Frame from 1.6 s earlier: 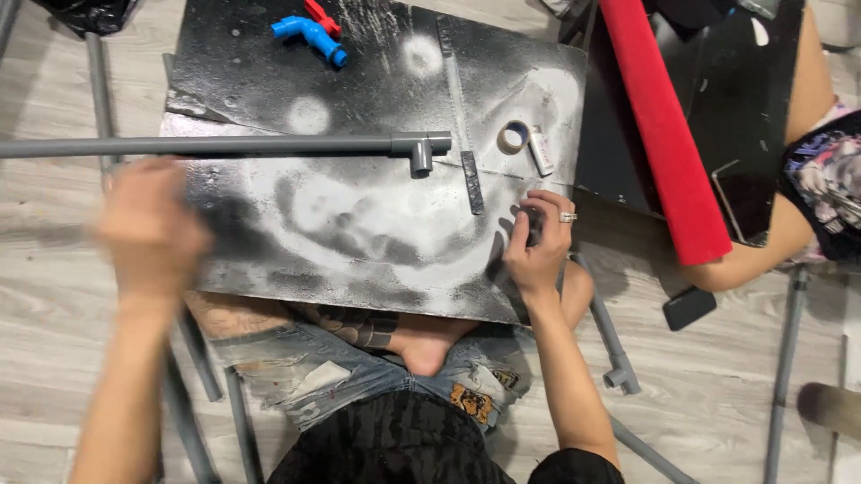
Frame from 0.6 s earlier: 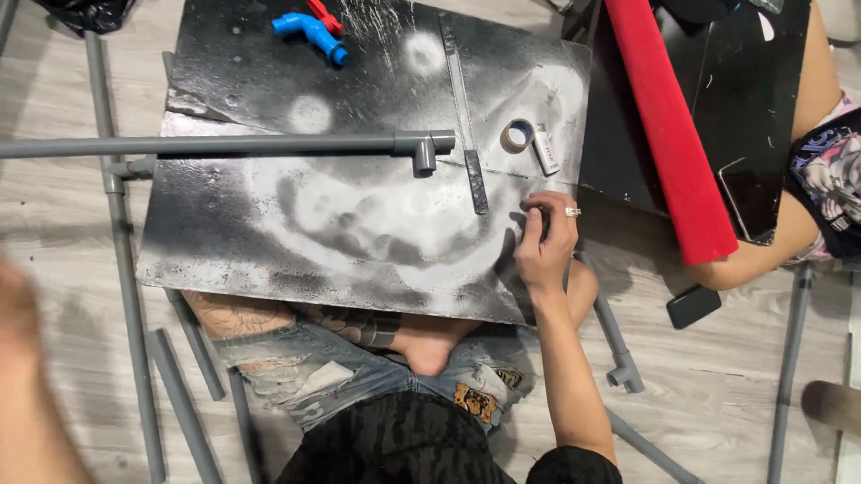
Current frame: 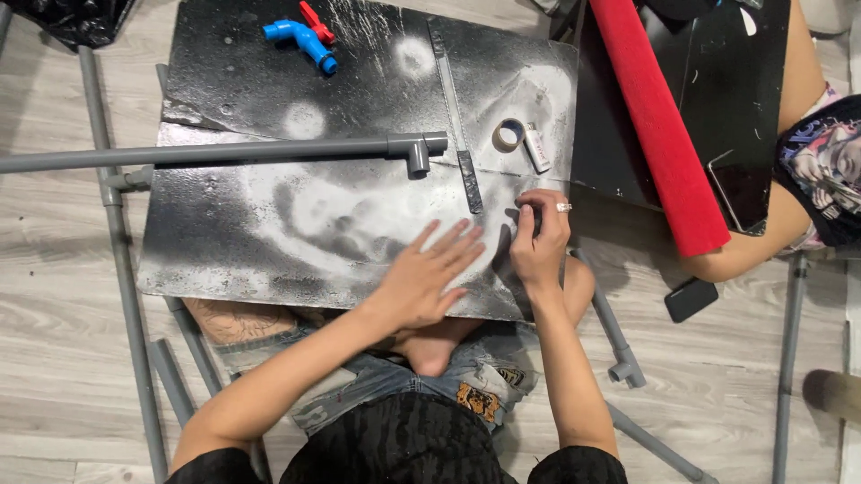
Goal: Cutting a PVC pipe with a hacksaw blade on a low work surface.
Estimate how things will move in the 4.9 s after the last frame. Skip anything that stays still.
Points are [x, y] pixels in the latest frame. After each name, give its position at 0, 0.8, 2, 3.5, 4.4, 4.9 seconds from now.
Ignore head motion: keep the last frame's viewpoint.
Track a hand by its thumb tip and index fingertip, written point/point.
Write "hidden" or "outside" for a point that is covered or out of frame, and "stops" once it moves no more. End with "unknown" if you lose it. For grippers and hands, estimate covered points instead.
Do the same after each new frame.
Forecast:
long gray PVC pipe: [194, 155] [166, 139] [387, 34] [409, 47] [430, 33] [280, 50]
gray PVC tee fitting: [417, 148] [452, 134] hidden hidden [605, 214] [569, 219]
left hand: [471, 290]/[486, 245] [447, 276]/[454, 230] [301, 99]/[307, 91] [237, 117]/[230, 76] [94, 43]/[86, 5] [84, 95]/[64, 108]
right hand: [526, 204]/[518, 203] [365, 142]/[362, 123] [528, 153]/[527, 127] [542, 164]/[545, 141] [543, 163]/[547, 140] [491, 188]/[491, 162]

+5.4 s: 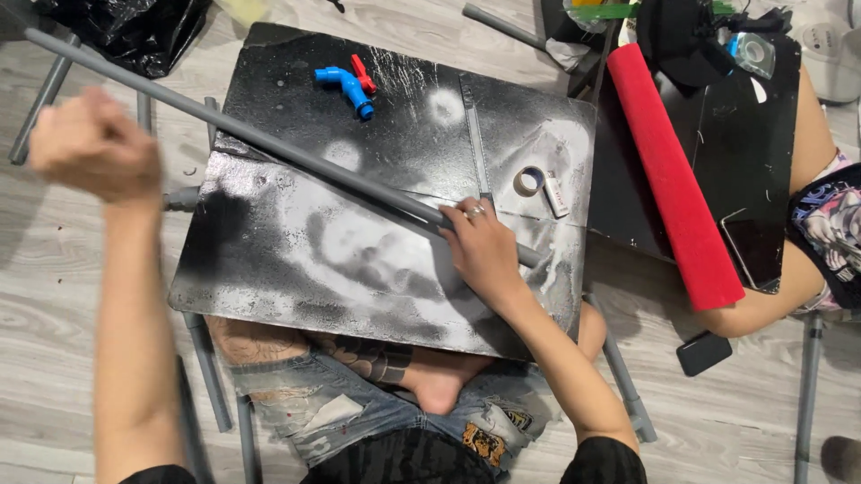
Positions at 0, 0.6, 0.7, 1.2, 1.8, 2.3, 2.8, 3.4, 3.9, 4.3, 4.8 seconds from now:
long gray PVC pipe: [242, 130] [218, 160] [224, 158] [229, 159] [229, 166] [238, 166] [232, 170] [229, 169] [219, 190] [226, 174] [229, 209]
gray PVC tee fitting: [526, 255] [459, 246] [456, 247] [449, 222] [454, 230] [457, 234] [460, 233] [454, 239] [436, 237] [435, 238] [435, 223]
hacksaw blade with taped ends: [479, 157] [479, 157] [479, 157] [464, 157] stops
left hand: [95, 89]/[128, 123] [427, 244]/[421, 213] [430, 240]/[423, 219] [417, 203]/[416, 185] [417, 217]/[425, 205] [424, 225]/[433, 205] [426, 224]/[415, 208] [441, 232]/[437, 211] [420, 216]/[419, 222] [419, 218]/[417, 226] [415, 236]/[411, 226]
right hand: [446, 229]/[444, 205] [487, 214]/[499, 215] [493, 229]/[508, 229] [494, 238]/[505, 235] [456, 240]/[472, 219] [467, 236]/[466, 217] [471, 236]/[469, 215] [465, 240]/[465, 217] [441, 230]/[452, 232] [431, 236]/[450, 237] [454, 215]/[450, 221]

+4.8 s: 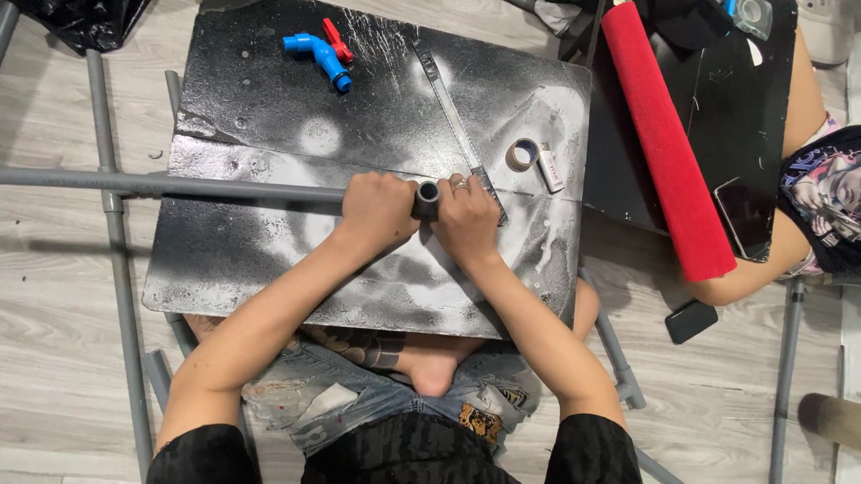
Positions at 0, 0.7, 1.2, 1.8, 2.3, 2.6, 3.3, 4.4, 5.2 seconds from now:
long gray PVC pipe: [202, 188] [204, 204] [202, 210] [203, 214] [205, 206] [204, 199] [201, 206] [206, 182] [199, 185]
left hand: [407, 212]/[403, 201] [410, 210]/[408, 195] [402, 209]/[396, 211] [402, 211]/[400, 217] [400, 217]/[402, 213] [402, 221]/[406, 207] [411, 211]/[407, 179] [411, 215]/[404, 204] [401, 219]/[400, 200]
right hand: [448, 189]/[444, 196] [436, 196]/[446, 195] [450, 186]/[425, 149] [441, 189]/[426, 176] [440, 201]/[426, 182] [443, 205]/[428, 184] [457, 197]/[438, 183] [418, 211]/[452, 210] [445, 185]/[445, 198]

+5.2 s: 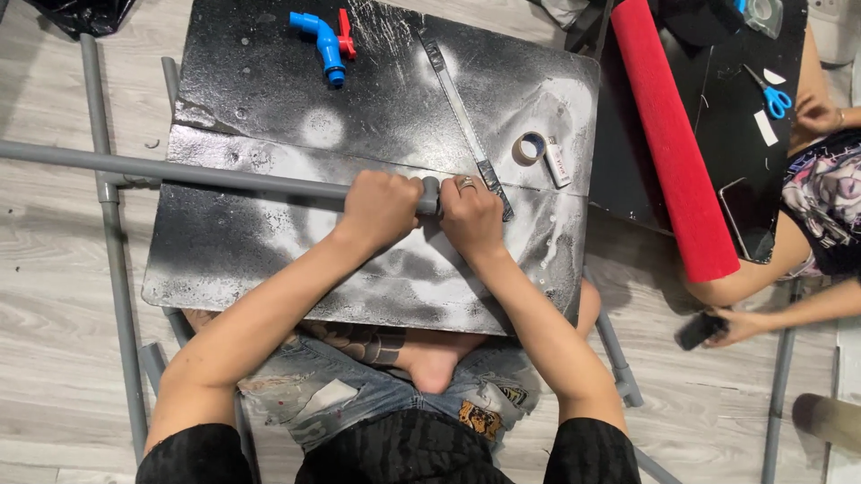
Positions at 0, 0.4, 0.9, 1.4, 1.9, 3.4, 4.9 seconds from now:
long gray PVC pipe: [202, 175] [200, 143] [200, 133] [201, 148] [213, 155] [217, 170] [231, 191]
gray PVC tee fitting: [429, 200] [432, 203] [438, 201] [439, 192] [440, 188] [449, 177] [452, 186]
hacksaw blade with taped ends: [467, 128] [467, 128] [467, 128] [467, 128] [467, 128] [491, 135] [462, 208]
left hand: [406, 213]/[405, 194] [404, 211]/[411, 186] [409, 213]/[415, 186] [430, 201]/[415, 178] [428, 198]/[409, 176] [430, 187]/[415, 167] [431, 196]/[411, 180]
right hand: [452, 180]/[452, 193] [448, 200]/[452, 204] [454, 211]/[453, 207] [458, 197]/[449, 170] [456, 195]/[443, 177] [521, 221]/[517, 212] [488, 308]/[490, 305]

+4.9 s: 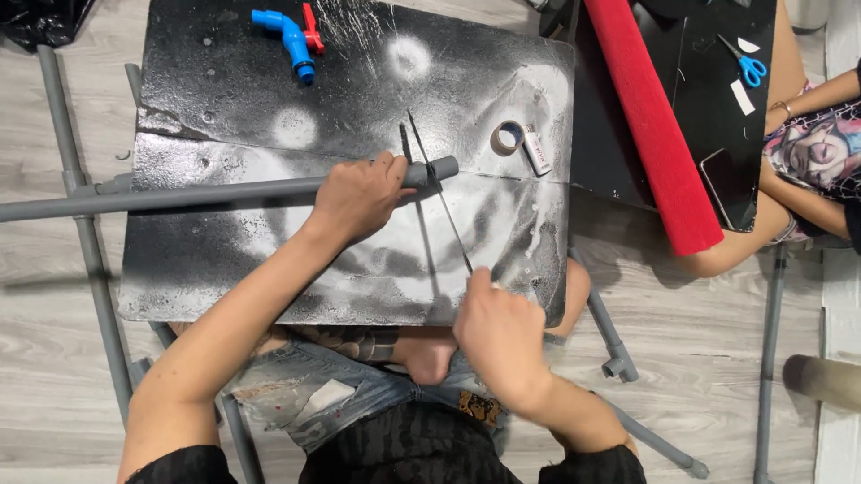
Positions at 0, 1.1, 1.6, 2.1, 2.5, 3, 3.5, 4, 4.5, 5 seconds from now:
long gray PVC pipe: [199, 195] [193, 199] [186, 202] [180, 205] stops
gray PVC tee fitting: [432, 171] [423, 165] [411, 154] [410, 150] [409, 146] [413, 149] [409, 146] stops
hacksaw blade with taped ends: [441, 195] [439, 196] [423, 176] [403, 138] [392, 115] [394, 122] [419, 163] [393, 119] [428, 177] [403, 139]
left hand: [410, 183]/[389, 167] [402, 179]/[380, 168] [394, 170]/[371, 162] [392, 168]/[366, 159] [391, 165]/[365, 158] [390, 162]/[368, 156] stops
right hand: [476, 293]/[478, 290] [479, 295]/[483, 292] [460, 272]/[464, 268] [443, 235]/[446, 225] [426, 196]/[432, 196] [441, 215]/[445, 211] [467, 261]/[470, 255] [433, 190]/[439, 191] [473, 266]/[483, 276] [446, 225]/[452, 226]

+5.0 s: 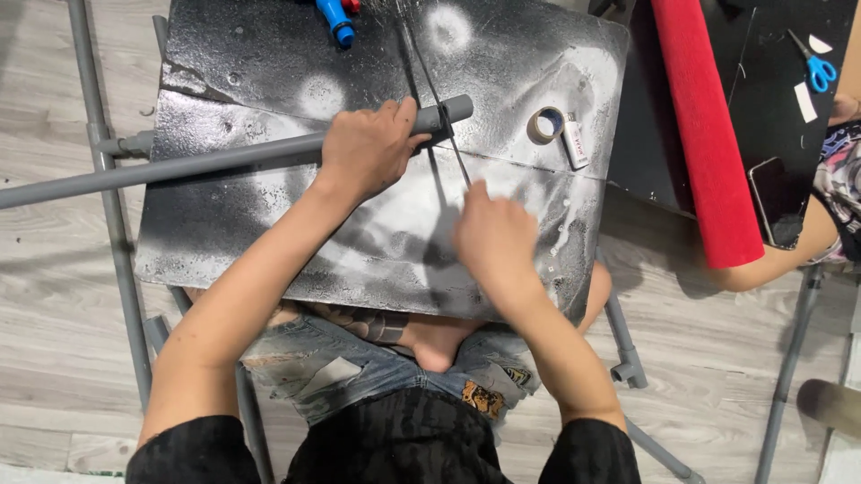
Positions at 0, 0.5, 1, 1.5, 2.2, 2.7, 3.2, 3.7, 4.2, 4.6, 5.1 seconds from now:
gray PVC tee fitting: [444, 114] [450, 117] [452, 119] [448, 116] [450, 119] [450, 123] [445, 116] [442, 111] [451, 123] [457, 141] [452, 127]
hacksaw blade with taped ends: [440, 110] [431, 77] [450, 121] [463, 152] [448, 120] [468, 163] [450, 137] [428, 85] [436, 98] [439, 94] [436, 79]
left hand: [420, 129]/[397, 118] [423, 135]/[402, 124] [425, 136]/[404, 121] [423, 135]/[401, 123] [427, 135]/[398, 117] [425, 137]/[400, 126] [422, 133]/[394, 121] [417, 134]/[392, 123] [427, 144]/[404, 126] [435, 156]/[427, 122] [439, 139]/[414, 118]
right hand: [473, 208]/[479, 208] [461, 172]/[468, 170] [482, 220]/[491, 224] [501, 251]/[509, 258] [480, 219]/[489, 224] [504, 257]/[515, 273] [483, 228]/[490, 229] [459, 173]/[466, 175] [475, 187]/[482, 189] [464, 177]/[469, 194] [460, 167]/[462, 183]

